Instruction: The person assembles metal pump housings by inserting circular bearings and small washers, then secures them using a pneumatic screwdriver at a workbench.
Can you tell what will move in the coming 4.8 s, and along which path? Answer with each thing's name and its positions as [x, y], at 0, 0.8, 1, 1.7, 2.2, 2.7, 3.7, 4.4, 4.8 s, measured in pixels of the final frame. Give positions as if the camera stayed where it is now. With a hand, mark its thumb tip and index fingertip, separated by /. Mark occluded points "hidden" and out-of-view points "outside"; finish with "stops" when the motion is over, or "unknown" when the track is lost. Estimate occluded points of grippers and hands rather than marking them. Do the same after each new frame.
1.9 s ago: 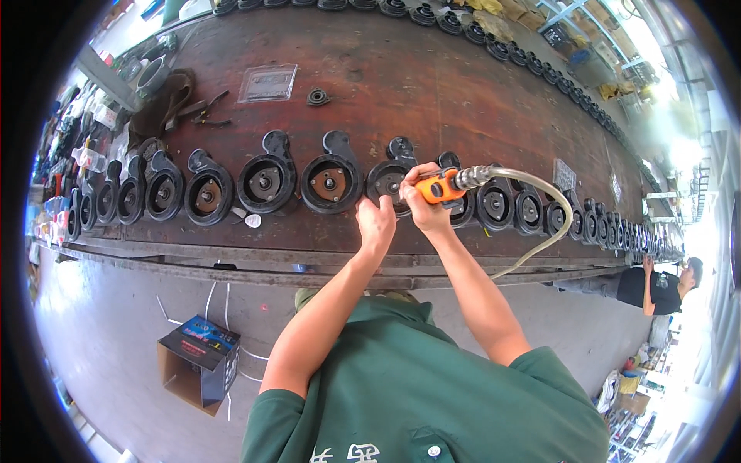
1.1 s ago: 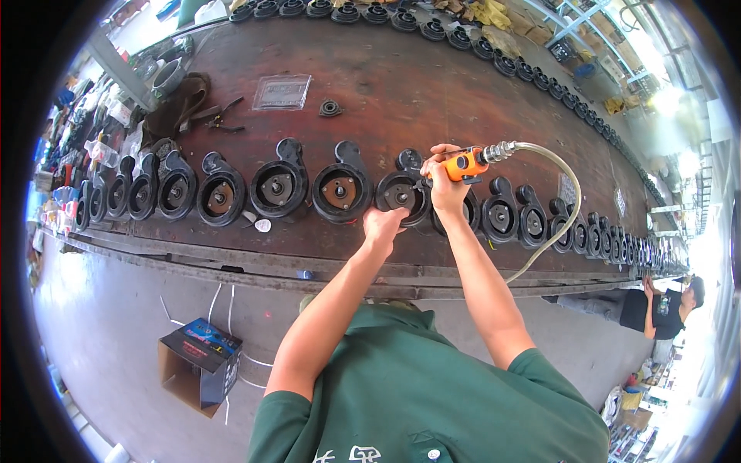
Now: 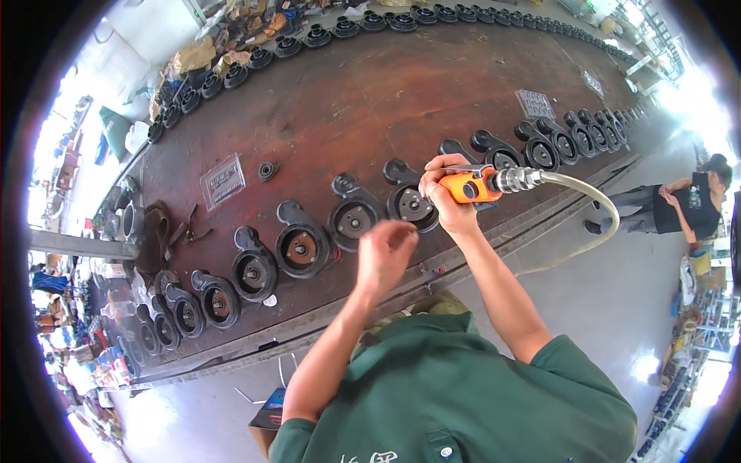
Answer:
orange pneumatic screwdriver: [469, 186] [467, 168] [455, 172] [454, 160] [441, 151] [428, 152] [426, 149] [456, 170] [454, 167]
left hand: [415, 237]/[411, 230] [406, 226]/[400, 196] [408, 224]/[401, 196] [405, 221]/[398, 208] stops
right hand: [425, 183]/[429, 167] [434, 176]/[435, 164] [424, 180]/[425, 167] [419, 170]/[420, 158] [409, 164]/[411, 152] [401, 167]/[405, 160] [402, 166]/[401, 159] [427, 186]/[424, 175] [425, 185]/[421, 174]

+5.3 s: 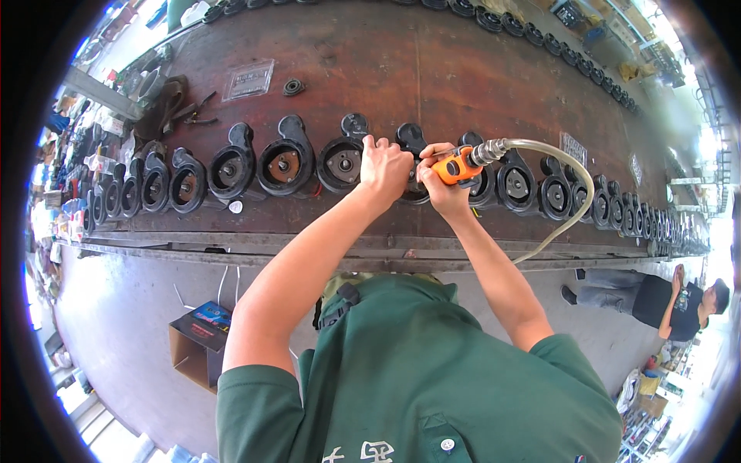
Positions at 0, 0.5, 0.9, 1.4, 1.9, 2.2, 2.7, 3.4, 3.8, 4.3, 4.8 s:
orange pneumatic screwdriver: [456, 167] [475, 139] [468, 134] [455, 139] [456, 130] [442, 138] [439, 137] [429, 148] [425, 146] [433, 162] [436, 184]
left hand: [398, 183]/[397, 173] [408, 203]/[392, 197] [403, 185]/[395, 187] [402, 185]/[395, 183] [404, 183]/[396, 179] [405, 183]/[395, 178] [406, 184]/[393, 178] [405, 182]/[392, 179] [404, 181]/[394, 180] [401, 181]/[391, 180] [398, 176]/[400, 172]
right hand: [421, 167]/[425, 157] [439, 136]/[443, 124] [433, 133]/[436, 123] [420, 141]/[425, 133] [424, 134]/[427, 122] [405, 142]/[408, 129] [401, 144]/[404, 132] [392, 156]/[396, 145] [390, 154]/[397, 142] [395, 155]/[399, 142] [405, 173]/[413, 164]

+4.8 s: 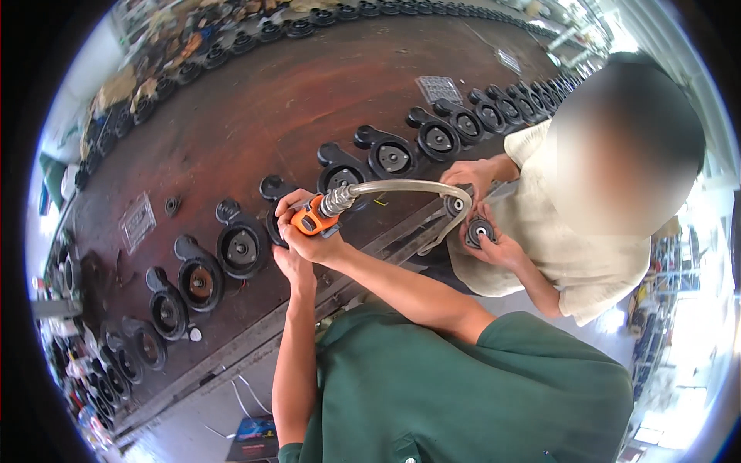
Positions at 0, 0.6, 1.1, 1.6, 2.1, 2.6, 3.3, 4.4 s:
orange pneumatic screwdriver: [313, 216] [333, 212] [356, 189] [348, 189] [319, 210] [304, 219] stops
right hand: [282, 227]/[282, 215] [304, 218]/[306, 208] [320, 200]/[319, 185] [314, 202]/[311, 189] [295, 226]/[291, 213] stops

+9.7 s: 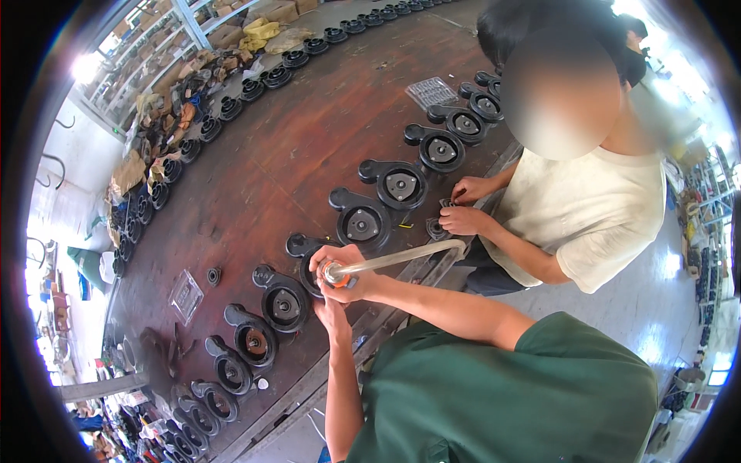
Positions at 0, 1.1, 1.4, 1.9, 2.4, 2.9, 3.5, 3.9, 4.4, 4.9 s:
orange pneumatic screwdriver: [339, 275] [344, 265] [358, 256] [340, 278] [336, 279] [339, 281] [328, 292] [326, 294] [334, 259] [345, 348]
left hand: [322, 284]/[324, 279] [210, 377]/[289, 402] [299, 409]/[376, 444] [330, 408]/[405, 458] [333, 392]/[390, 430] [296, 362]/[331, 391] [280, 355]/[308, 379] [281, 341]/[301, 364] [290, 345]/[307, 361] [347, 346]/[331, 341]
right hand: [320, 288]/[314, 271] [321, 276]/[319, 260] [329, 274]/[326, 258] [325, 292]/[324, 272] [326, 292]/[325, 272] [322, 293]/[323, 273] [320, 305]/[316, 281] [316, 307]/[316, 282] [314, 273]/[311, 265] [329, 359]/[321, 336]

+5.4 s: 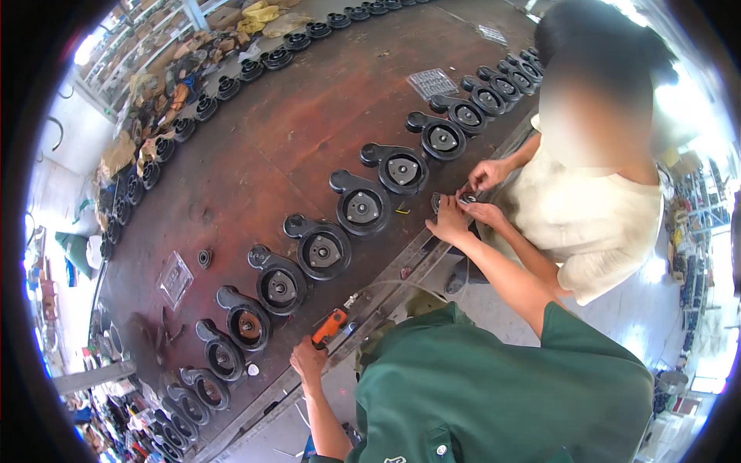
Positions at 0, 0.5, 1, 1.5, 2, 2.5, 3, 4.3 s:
small dark bearing plate: [439, 203] [370, 275] [397, 248] [398, 243] stops
left hand: [323, 347]/[312, 342] [352, 310]/[345, 309] [389, 265]/[386, 257] [399, 263]/[386, 251] [401, 260]/[389, 252] stops
right hand: [429, 223]/[442, 201] [380, 285]/[378, 259] [402, 261]/[406, 238] [407, 255]/[407, 242] stops

